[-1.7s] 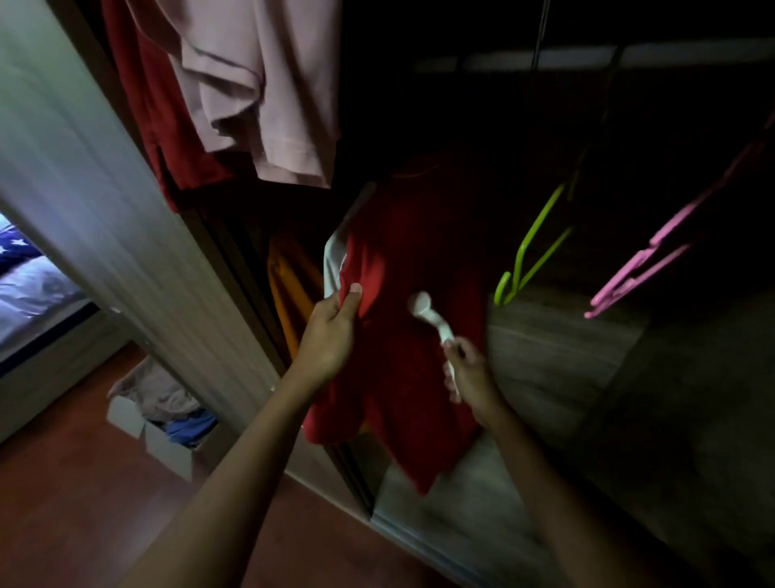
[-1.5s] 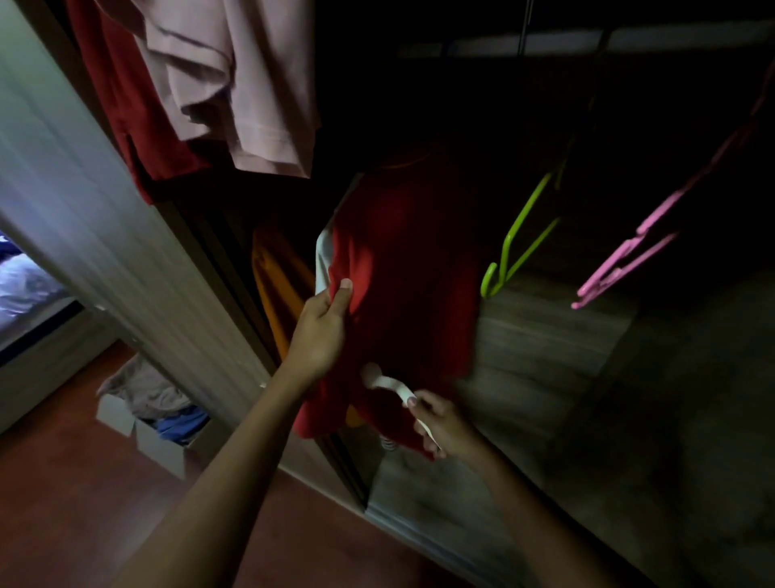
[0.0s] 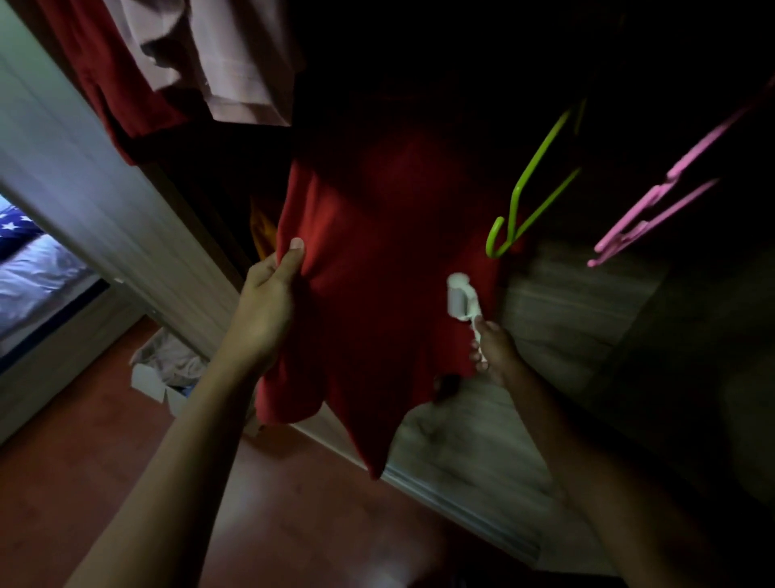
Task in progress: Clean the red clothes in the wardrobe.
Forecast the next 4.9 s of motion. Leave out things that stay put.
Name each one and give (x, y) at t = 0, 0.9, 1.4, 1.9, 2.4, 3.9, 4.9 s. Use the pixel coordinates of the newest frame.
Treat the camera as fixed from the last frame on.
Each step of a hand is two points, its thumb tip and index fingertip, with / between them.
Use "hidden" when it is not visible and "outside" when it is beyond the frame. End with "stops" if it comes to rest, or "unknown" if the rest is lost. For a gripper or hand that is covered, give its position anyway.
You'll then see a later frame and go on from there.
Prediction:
white lint roller: (466, 304) (415, 389) (448, 365) (397, 321) (404, 226) (411, 367) (438, 360)
red T-shirt: (375, 285) (376, 274) (387, 269) (376, 283) (360, 297) (386, 273) (365, 284)
left hand: (301, 237)/(334, 258) (293, 242)/(329, 257) (303, 246)/(333, 262) (322, 252)/(354, 270) (319, 251)/(353, 280) (308, 254)/(342, 272) (291, 248)/(326, 258)
right hand: (476, 317)/(469, 328) (428, 394)/(424, 403) (456, 370)/(450, 382) (421, 341)/(416, 342) (427, 264)/(419, 258) (427, 375)/(426, 383) (449, 372)/(448, 382)

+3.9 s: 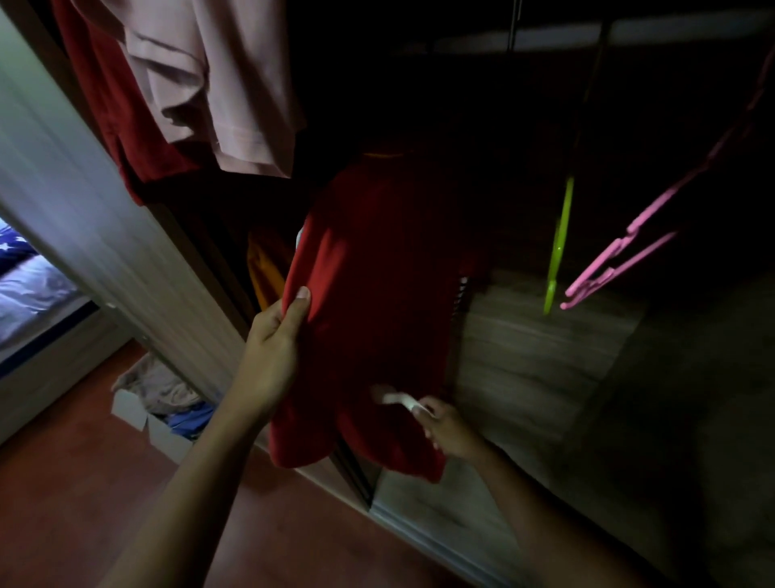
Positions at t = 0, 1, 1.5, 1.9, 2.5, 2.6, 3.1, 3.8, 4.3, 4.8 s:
white lint roller: (400, 399) (426, 392) (410, 317) (397, 214) (375, 407) (385, 378) (395, 301) (409, 414) outside hidden
red T-shirt: (375, 309) (359, 320) (366, 305) (364, 317) (376, 307) (376, 306) (364, 308) (384, 322) (442, 329) (442, 329)
left hand: (302, 289)/(335, 307) (287, 283)/(320, 293) (301, 290)/(333, 305) (308, 294)/(339, 310) (313, 295)/(345, 309) (313, 295)/(344, 309) (313, 295)/(345, 309) (340, 316)/(367, 321) outside unknown
right hand: (416, 407)/(414, 416) (437, 405)/(436, 415) (430, 340)/(426, 333) (421, 255)/(420, 241) (398, 422)/(391, 412) (403, 397)/(399, 385) (411, 329)/(407, 318) (429, 441)/(429, 437) outside unknown

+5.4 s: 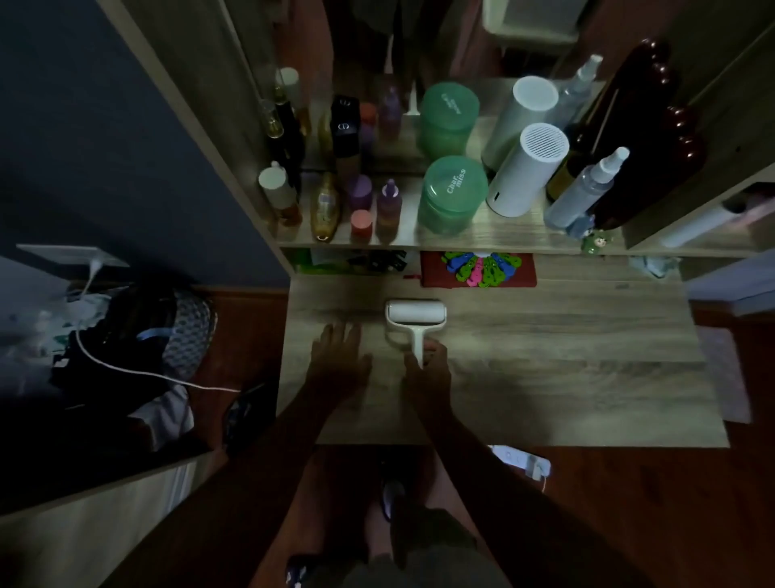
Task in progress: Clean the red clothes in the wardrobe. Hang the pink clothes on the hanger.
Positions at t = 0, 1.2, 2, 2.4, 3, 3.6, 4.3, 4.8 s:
white lint roller: (417, 324) (404, 336) hidden hidden hidden hidden hidden hidden
left hand: (366, 360)/(348, 344) (278, 374)/(255, 344) unknown
right hand: (407, 354)/(417, 345) (325, 342)/(335, 343) unknown

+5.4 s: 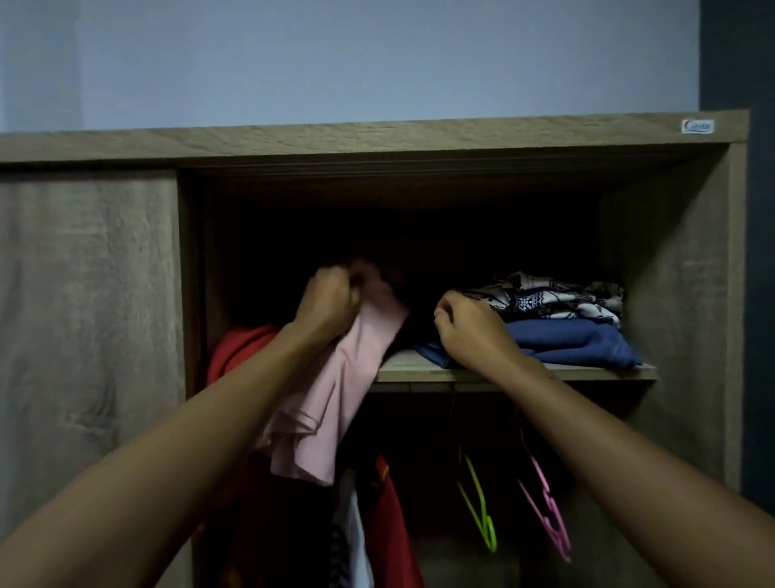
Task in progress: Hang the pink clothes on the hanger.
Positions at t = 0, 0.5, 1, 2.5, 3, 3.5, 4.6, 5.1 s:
pink polo shirt: (333, 382) (381, 454) (407, 469) outside outside outside outside outside
left hand: (353, 282)/(351, 283) (407, 389)/(390, 387) (369, 383)/(351, 386) (291, 411)/(271, 410) (321, 441)/(390, 408) (373, 410)/(380, 411) (316, 387)/(305, 392) (300, 474)/(292, 453)
right hand: (438, 309)/(442, 316) (386, 280)/(417, 303) (382, 322)/(401, 318) (381, 404)/(364, 383) unknown

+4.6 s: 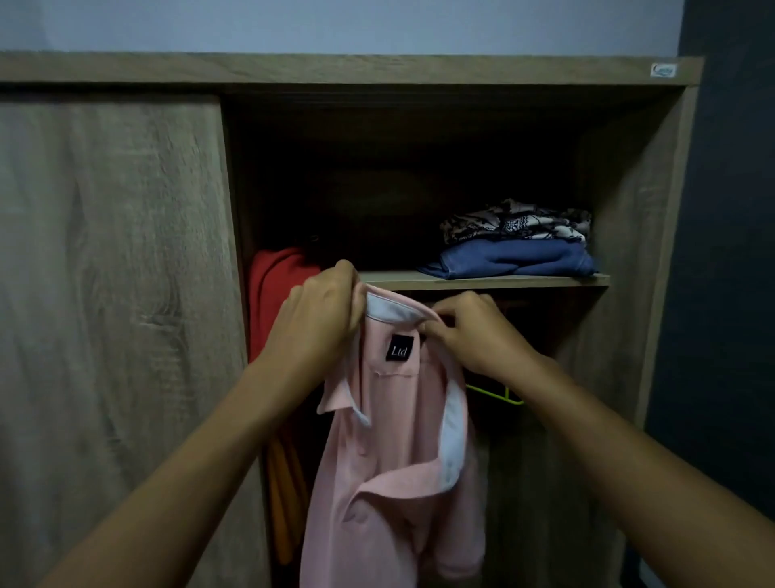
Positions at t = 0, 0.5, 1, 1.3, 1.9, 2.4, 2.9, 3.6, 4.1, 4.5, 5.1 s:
pink polo shirt: (394, 449) (404, 478) (396, 499) (372, 486) (397, 463) (383, 512) (401, 575) outside outside outside outside
green plastic hanger: (490, 390) (490, 390) (490, 390) (490, 390) (472, 337) (493, 401) (661, 551) hidden hidden hidden hidden
left hand: (363, 279)/(352, 284) (346, 348)/(339, 334) (371, 358)/(379, 384) (380, 354)/(376, 380) (379, 349)/(377, 374) (392, 350)/(389, 376) (398, 365)/(391, 401) (602, 410)/(581, 437) (503, 383)/(558, 374) (611, 317)/(652, 330) (430, 408)/(438, 381)
right hand: (423, 322)/(427, 329) (436, 326)/(426, 319) (435, 365)/(440, 382) (465, 368)/(472, 358) (462, 356)/(470, 365) (481, 409)/(498, 431) (547, 460)/(558, 498) outside (731, 472)/outside (743, 438)/outside (708, 512)/(752, 517)

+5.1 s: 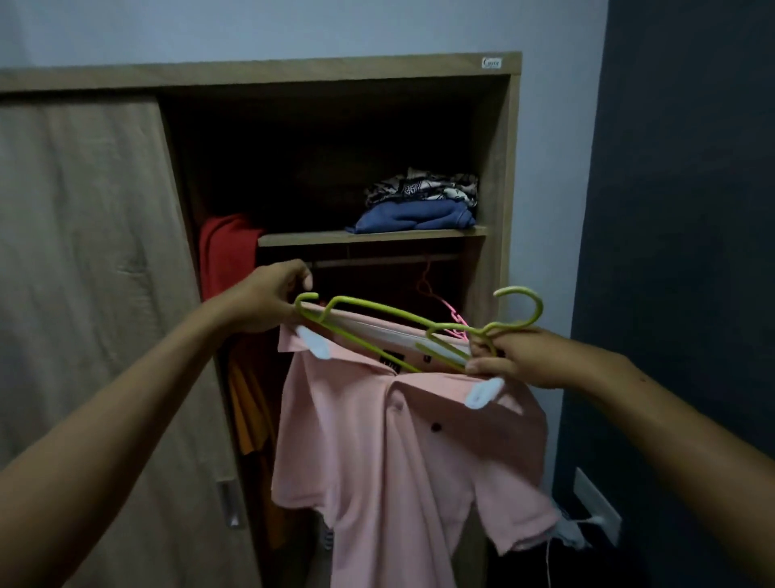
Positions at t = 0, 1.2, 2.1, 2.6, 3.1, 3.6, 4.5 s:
pink polo shirt: (406, 455) (437, 446) (401, 459) (420, 464) (419, 459) (419, 450) (411, 462)
green plastic hanger: (424, 343) (459, 328) (420, 352) (421, 357) (418, 332) (426, 322) (391, 324)
left hand: (304, 313)/(306, 294) (317, 304)/(319, 302) (352, 314)/(356, 307) (358, 298)/(338, 293) (380, 320)/(341, 325) (384, 303)/(368, 325) (344, 291)/(336, 325)
right hand: (468, 367)/(490, 367) (495, 352)/(517, 347) (443, 340)/(428, 315) (413, 263)/(426, 292) (409, 245)/(421, 274) (419, 232)/(424, 260) (454, 314)/(477, 332)

